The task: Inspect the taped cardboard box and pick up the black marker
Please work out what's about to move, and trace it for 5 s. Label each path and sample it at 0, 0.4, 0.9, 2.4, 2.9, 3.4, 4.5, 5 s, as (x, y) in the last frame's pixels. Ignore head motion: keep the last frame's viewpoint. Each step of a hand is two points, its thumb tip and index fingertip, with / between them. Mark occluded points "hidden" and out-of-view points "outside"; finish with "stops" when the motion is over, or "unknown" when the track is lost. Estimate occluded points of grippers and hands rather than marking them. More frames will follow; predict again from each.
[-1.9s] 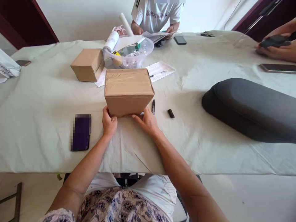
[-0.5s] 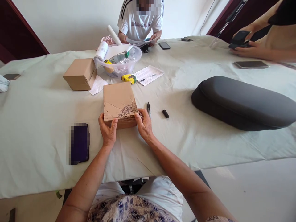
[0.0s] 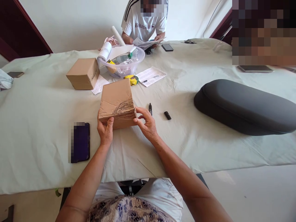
taped cardboard box with scribbles: (117, 104) (119, 102) (121, 104) (123, 104) (122, 101) (125, 103) (126, 102) (124, 104)
left hand: (112, 117)/(103, 109) (104, 117)/(105, 109) (126, 123)/(101, 109) (120, 125)/(105, 107) (101, 124)/(101, 107) (91, 116)/(97, 107) (120, 121)/(103, 113) (124, 122)/(98, 110)
right hand: (133, 118)/(133, 109) (134, 123)/(134, 111) (129, 123)/(140, 107) (146, 125)/(143, 105) (149, 109)/(149, 103) (154, 107)/(151, 102) (130, 119)/(152, 100) (129, 121)/(149, 101)

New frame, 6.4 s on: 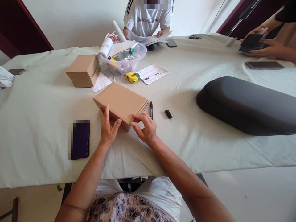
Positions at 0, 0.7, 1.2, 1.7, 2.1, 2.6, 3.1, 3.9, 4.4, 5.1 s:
taped cardboard box with scribbles: (121, 105) (123, 104) (124, 105) (123, 102) (118, 100) (124, 100) (123, 101) (119, 101) (119, 102) (126, 99)
left hand: (121, 120)/(107, 104) (126, 125)/(115, 108) (122, 123)/(113, 107) (118, 118)/(111, 107) (108, 117)/(102, 107) (117, 118)/(101, 103) (124, 122)/(104, 106) (122, 121)/(99, 104) (112, 121)/(97, 105) (98, 112)/(106, 109)
right hand: (131, 123)/(131, 117) (146, 107)/(150, 103) (148, 106)/(147, 111) (143, 109)/(143, 112) (139, 112)/(137, 108) (145, 109)/(145, 109) (128, 120)/(140, 108) (141, 115)/(140, 108) (144, 120)/(141, 111) (155, 105)/(151, 105)

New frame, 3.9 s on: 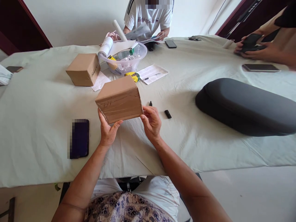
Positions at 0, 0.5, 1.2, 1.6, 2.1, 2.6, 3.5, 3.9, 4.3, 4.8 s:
taped cardboard box with scribbles: (119, 100) (119, 102) (126, 98) (121, 101) (119, 99) (121, 101) (118, 101) (118, 106) (120, 105) (120, 107)
left hand: (123, 120)/(99, 103) (112, 121)/(97, 104) (98, 111)/(106, 108) (95, 110)/(106, 109) (114, 114)/(107, 111) (121, 117)/(108, 111) (109, 117)/(98, 108) (98, 114)/(94, 108) (101, 113)/(99, 106) (101, 114)/(97, 106)
right hand: (141, 114)/(140, 108) (144, 120)/(141, 111) (155, 104)/(151, 105) (142, 109)/(144, 105) (134, 115)/(142, 103) (129, 116)/(144, 103) (142, 113)/(142, 109) (139, 113)/(143, 114) (141, 112)/(145, 97) (141, 110)/(144, 97)

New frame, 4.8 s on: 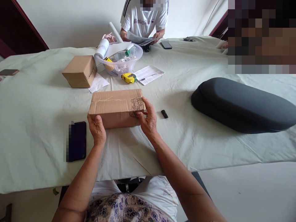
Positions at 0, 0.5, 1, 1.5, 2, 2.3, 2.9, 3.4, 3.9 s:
black marker: (148, 105) (148, 105) (148, 105) (150, 108) (172, 106) (175, 118) (170, 112) (170, 114) (151, 113)
left hand: (97, 116)/(94, 108) (97, 117)/(93, 110) (91, 117)/(89, 110) (99, 119)/(89, 107) (99, 117)/(91, 106) (100, 117)/(92, 106) (100, 116)/(92, 106) (100, 116)/(92, 106) (97, 119)/(87, 106)
right hand: (138, 111)/(140, 98) (136, 111)/(139, 97) (145, 107)/(147, 100) (148, 114)/(143, 111) (151, 106)/(157, 103) (152, 118)/(155, 109) (154, 106)/(151, 112) (154, 108)/(152, 116) (141, 116)/(146, 105)

